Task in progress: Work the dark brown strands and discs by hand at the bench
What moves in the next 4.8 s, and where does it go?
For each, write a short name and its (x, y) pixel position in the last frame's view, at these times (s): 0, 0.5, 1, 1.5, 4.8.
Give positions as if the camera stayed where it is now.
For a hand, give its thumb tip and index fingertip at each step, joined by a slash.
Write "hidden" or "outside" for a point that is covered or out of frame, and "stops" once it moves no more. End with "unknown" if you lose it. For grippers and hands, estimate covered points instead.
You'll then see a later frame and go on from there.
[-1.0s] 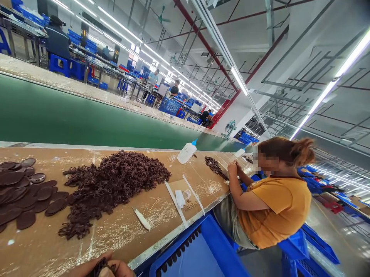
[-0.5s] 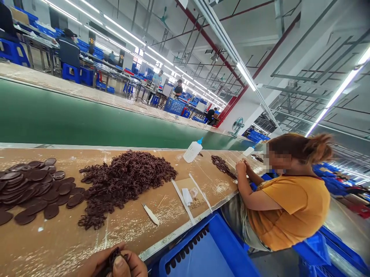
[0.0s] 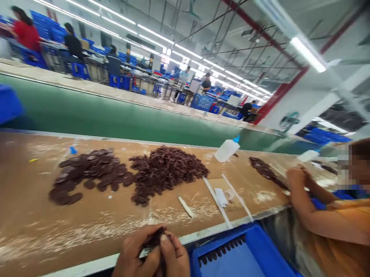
dark brown strand-and-disc piece: (156, 238) (155, 236) (166, 242) (162, 237) outside
left hand: (157, 246)/(160, 231) (156, 244)/(160, 228) (157, 256)/(162, 227) (163, 246)/(166, 229) unknown
right hand: (162, 233)/(153, 239) (160, 234)/(154, 240) (173, 239)/(169, 255) (168, 236)/(162, 255) outside

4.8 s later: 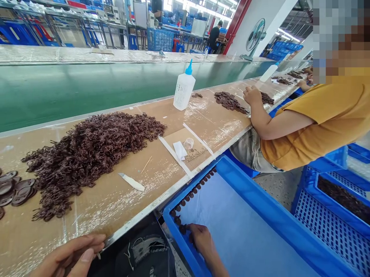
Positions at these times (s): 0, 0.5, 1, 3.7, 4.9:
dark brown oval disc: hidden outside outside hidden (49, 255)
small dark brown curly strand: hidden hidden (33, 221) (194, 147) (191, 147)

